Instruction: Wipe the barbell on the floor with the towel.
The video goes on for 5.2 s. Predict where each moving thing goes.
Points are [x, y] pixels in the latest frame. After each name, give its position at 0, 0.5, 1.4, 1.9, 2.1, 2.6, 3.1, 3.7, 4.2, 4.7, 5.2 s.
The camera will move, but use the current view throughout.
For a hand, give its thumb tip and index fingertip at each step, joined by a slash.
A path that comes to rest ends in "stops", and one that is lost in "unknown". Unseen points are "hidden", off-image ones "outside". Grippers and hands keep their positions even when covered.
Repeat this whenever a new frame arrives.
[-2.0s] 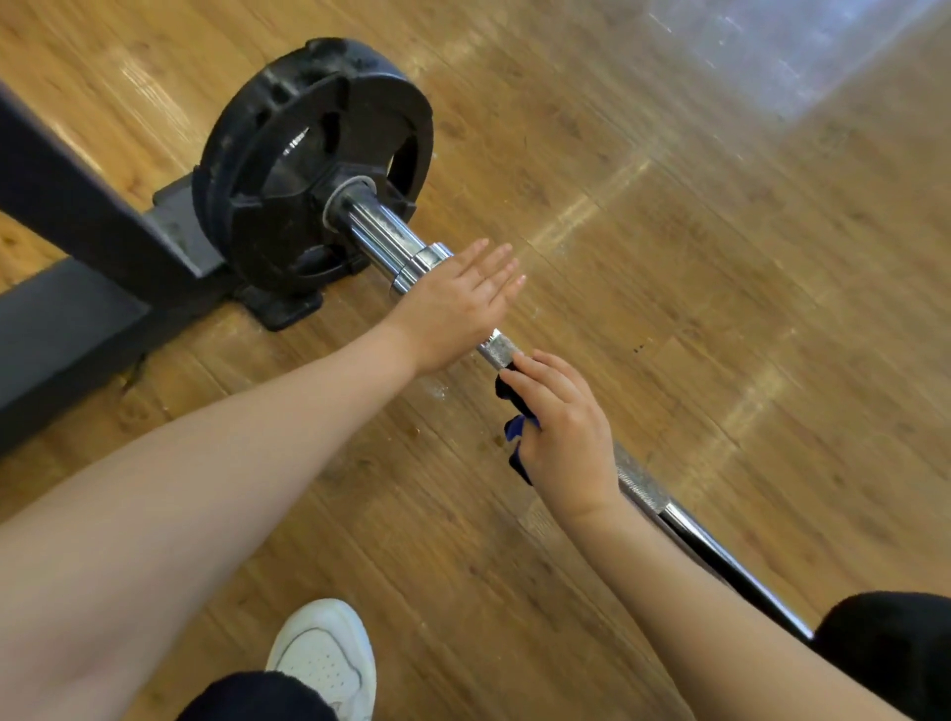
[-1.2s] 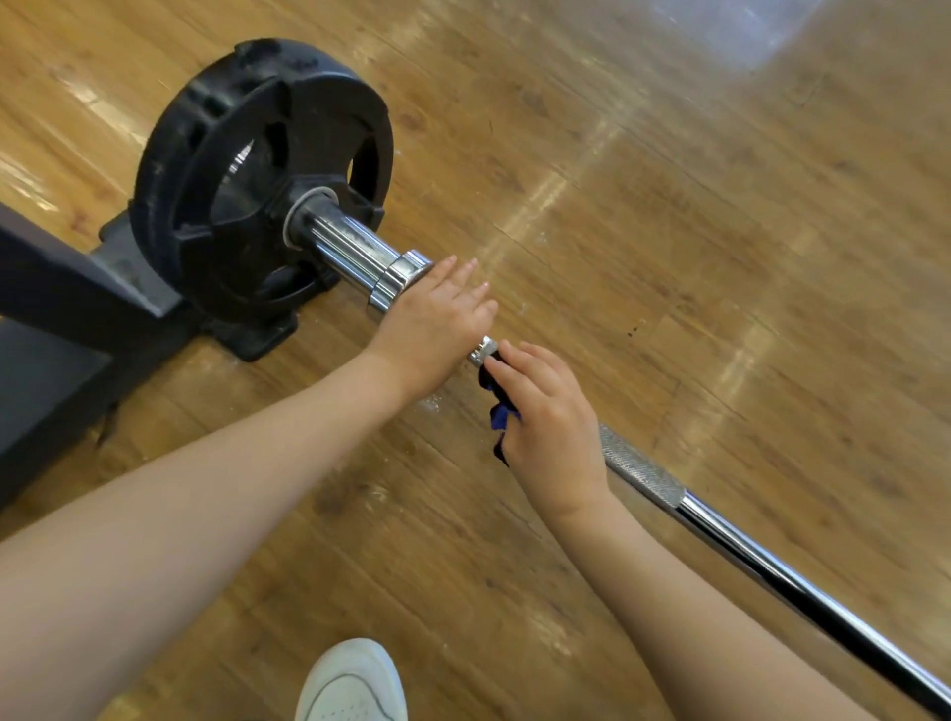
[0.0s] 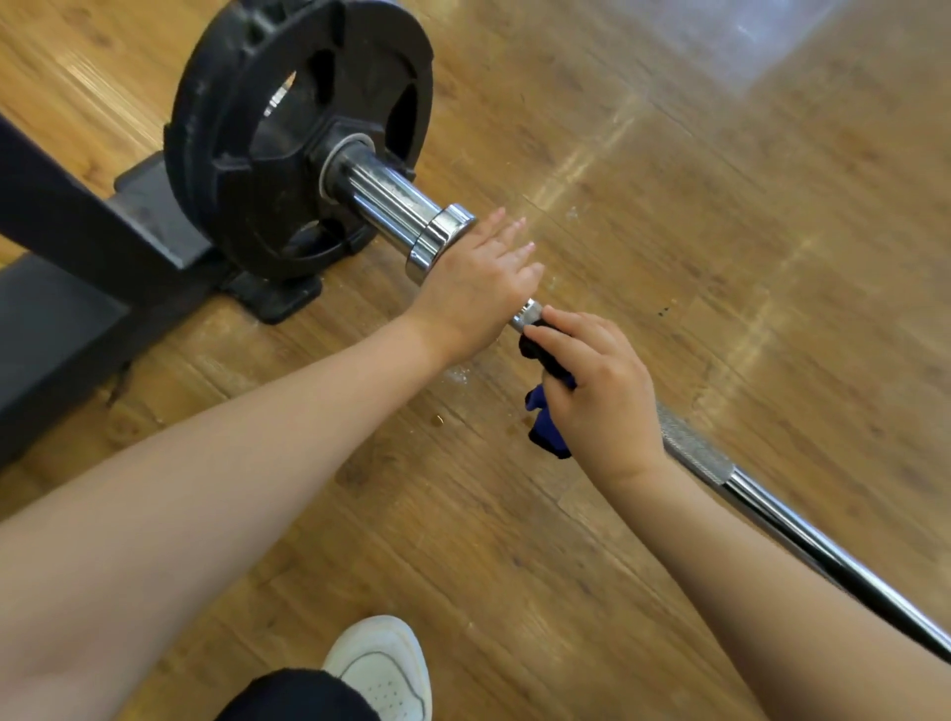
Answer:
blue and black towel: [545, 409] [558, 406] [567, 408] [562, 412] [552, 399] [555, 403] [551, 389] [553, 358] [582, 407] [583, 403] [567, 389]
chrome barbell with black plates: [869, 586] [888, 590] [889, 593] [890, 603] [888, 599] [889, 599] [888, 592] [895, 581] [893, 587] [894, 587] [898, 577]
left hand: [496, 279]/[512, 278] [493, 281]/[503, 286] [492, 273]/[503, 279] [485, 301]/[514, 274] [504, 285]/[522, 272] [485, 283]/[526, 250] [518, 262]/[546, 236] [522, 250]/[553, 227] [521, 256]/[561, 223] [508, 258]/[527, 256] [500, 268]/[530, 249]
right hand: [551, 355]/[532, 324] [566, 357]/[546, 323] [579, 357]/[555, 322] [574, 366]/[553, 326] [569, 385]/[547, 327] [562, 365]/[548, 322] [558, 340]/[543, 318] [573, 344]/[546, 310] [594, 380]/[572, 342] [594, 371]/[580, 332] [575, 347]/[555, 306]

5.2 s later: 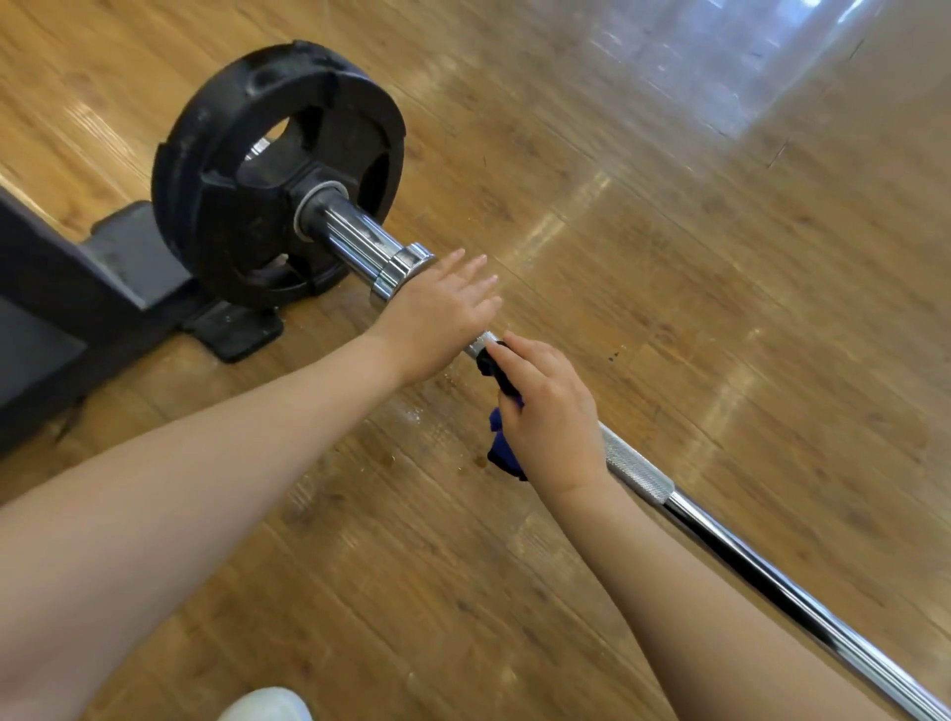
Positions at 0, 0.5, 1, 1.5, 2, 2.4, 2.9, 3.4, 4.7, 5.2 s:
blue and black towel: [502, 428] [489, 421] [482, 420] [503, 439] [505, 446] [554, 478] [519, 443] [530, 444] [531, 448] [527, 441]
chrome barbell with black plates: [814, 617] [806, 613] [797, 616] [809, 614] [818, 605] [815, 589] stops
left hand: [448, 313]/[476, 296] [435, 336]/[453, 336] [449, 324]/[469, 306] [451, 324]/[472, 326] [458, 336]/[486, 311] [443, 336]/[479, 333] [451, 331]/[488, 328] [480, 353]/[509, 321] [436, 326]/[466, 312] [433, 331]/[459, 327]
right hand: [510, 388]/[491, 349] [501, 394]/[481, 346] [487, 384]/[472, 339] [506, 386]/[498, 350] [516, 396]/[508, 366] [569, 440]/[556, 395] [532, 414]/[521, 372] [543, 417]/[534, 369] [555, 435]/[538, 398] [555, 423]/[537, 390]

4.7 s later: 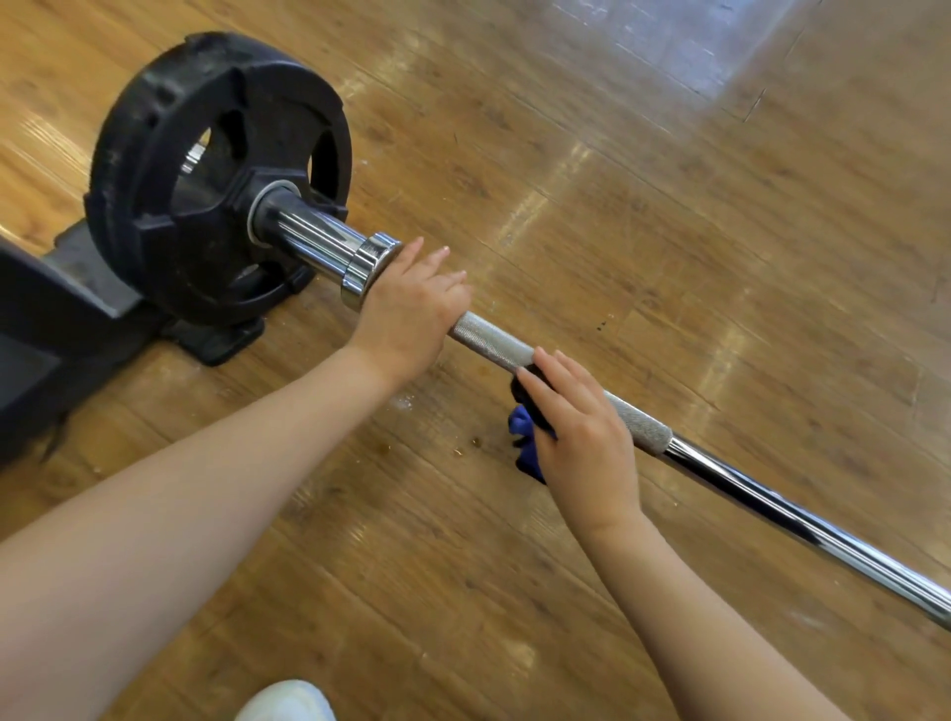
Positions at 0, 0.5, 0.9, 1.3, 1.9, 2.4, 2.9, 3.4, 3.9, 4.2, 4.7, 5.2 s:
blue and black towel: [525, 424] [520, 417] [527, 422] [538, 397] [569, 438] [561, 396] [575, 445] [598, 454] [611, 451] [565, 409] [576, 451] [581, 428]
left hand: [420, 311]/[449, 294] [417, 316]/[443, 310] [505, 344]/[508, 329] [489, 331]/[505, 329] [514, 354]/[532, 316] [529, 364]/[532, 330] [515, 354]/[540, 323] [509, 364]/[547, 325] [544, 348]/[589, 328] [531, 365]/[559, 345] [519, 352]/[538, 348] [519, 384]/[553, 328]
right hand: [548, 409]/[528, 373] [546, 396]/[526, 365] [547, 406]/[538, 362] [555, 404]/[546, 358] [598, 421]/[576, 383] [551, 391]/[560, 359] [598, 412]/[576, 381] [630, 429]/[612, 392] [635, 427]/[614, 393] [597, 419]/[576, 384] [604, 427]/[580, 398] [599, 412]/[589, 372]

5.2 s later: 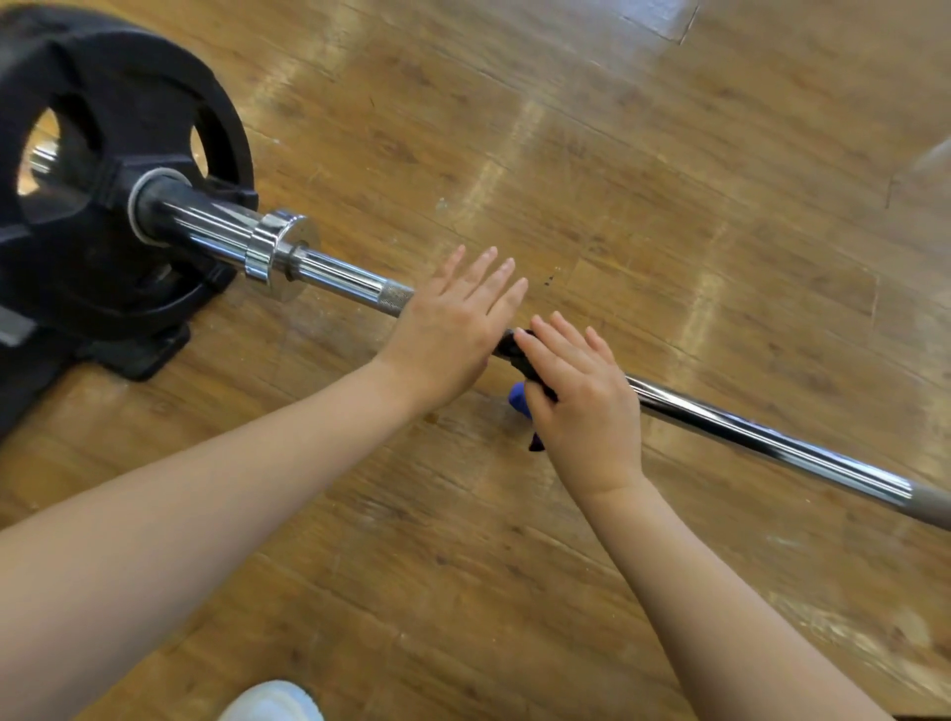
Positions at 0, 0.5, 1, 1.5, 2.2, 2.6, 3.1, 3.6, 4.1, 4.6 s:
blue and black towel: [523, 388] [530, 393] [548, 405] [565, 410] [496, 352] [489, 347] [481, 341] [469, 336] [504, 362] [472, 366]
left hand: [462, 353]/[489, 290] [475, 317]/[504, 299] [454, 334]/[478, 314] [469, 330]/[487, 323] [445, 334]/[474, 279] [439, 312]/[457, 307] [411, 312]/[432, 271] [343, 285]/[369, 244] [352, 281]/[383, 279] [348, 298]/[378, 257]
right hand: [539, 369]/[525, 329] [554, 370]/[542, 331] [581, 390]/[563, 354] [593, 395]/[581, 353] [516, 353]/[497, 323] [507, 351]/[486, 319] [495, 342]/[478, 315] [485, 334]/[466, 306] [519, 366]/[499, 330] [496, 362]/[481, 323]

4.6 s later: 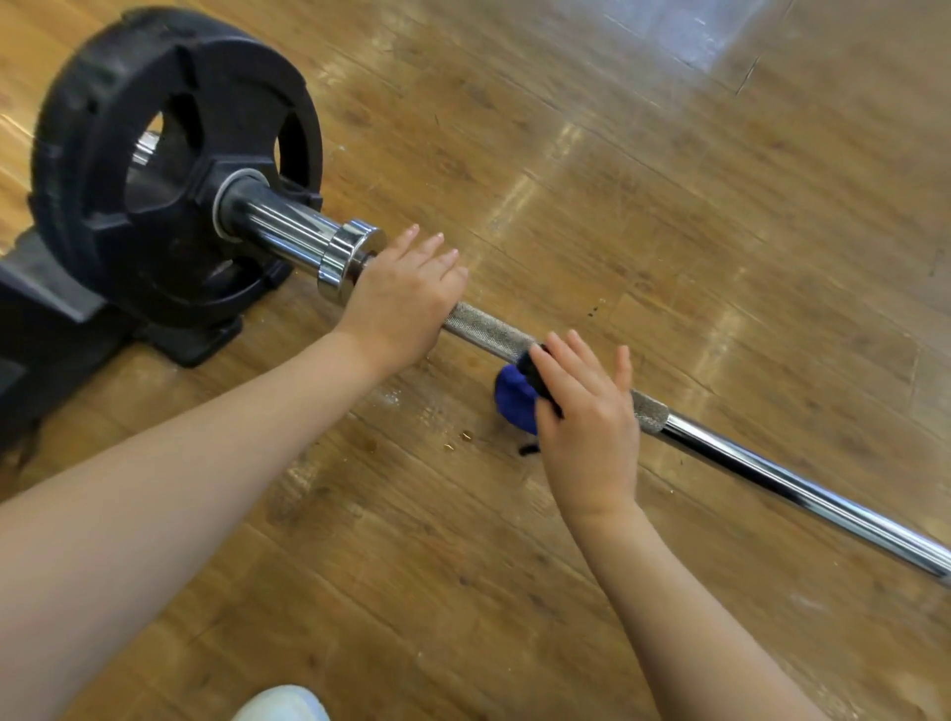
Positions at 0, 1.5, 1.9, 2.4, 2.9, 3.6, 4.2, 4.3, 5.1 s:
blue and black towel: [523, 392] [944, 573] outside outside outside outside outside outside outside
chrome barbell with black plates: [814, 500] [792, 492] [746, 473] [751, 477] [767, 484] [745, 476] stops
left hand: [404, 311]/[438, 274] [745, 483]/[818, 410] [934, 588]/outside [892, 530]/[888, 528] [861, 544]/[861, 544] [855, 520]/[860, 527] [866, 527]/[898, 487] [882, 528]/[877, 496] [869, 539]/[849, 513]
right hand: [548, 392]/[537, 351] outside outside [937, 572]/[950, 536] outside outside outside outside outside

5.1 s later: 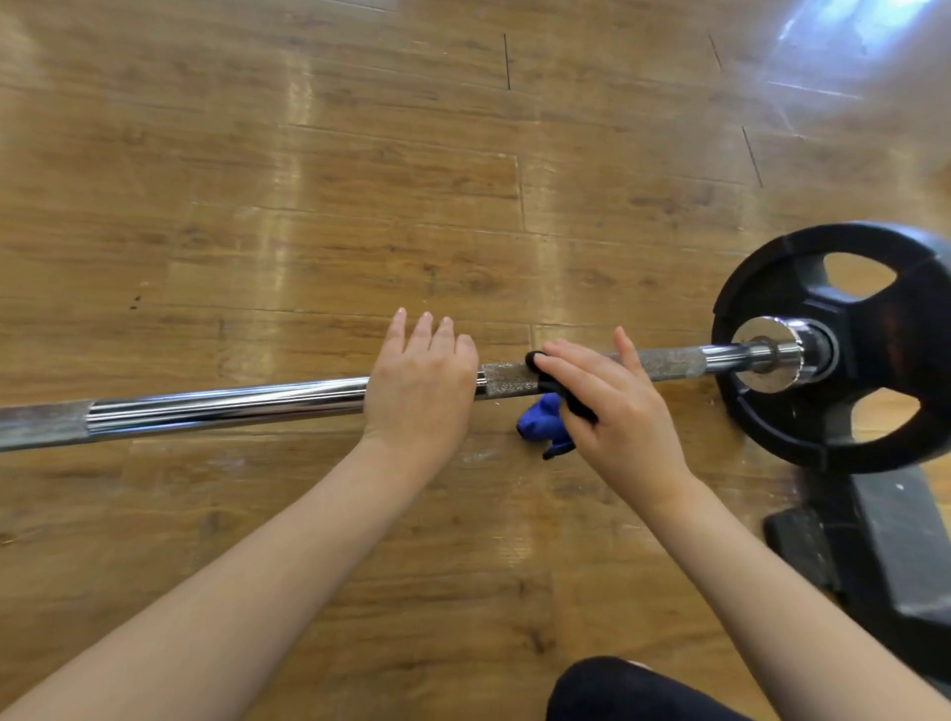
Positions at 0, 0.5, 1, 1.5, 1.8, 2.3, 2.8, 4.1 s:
blue and black towel: [551, 412] [507, 414] [540, 439] [538, 424] [517, 415] [510, 424] [502, 435] [519, 419]
left hand: [438, 382]/[441, 362] [453, 383]/[455, 377] [438, 397]/[448, 377] [460, 355]/[480, 301] [452, 378]/[457, 350] [466, 356]/[478, 302] [469, 354]/[481, 300] [453, 374]/[466, 350]
right hand: [572, 385]/[543, 350] [527, 398]/[499, 361] [562, 413]/[537, 364] [573, 404]/[548, 364] [524, 397]/[508, 364] [521, 402]/[499, 368] [516, 419]/[494, 379] [534, 402]/[515, 366]

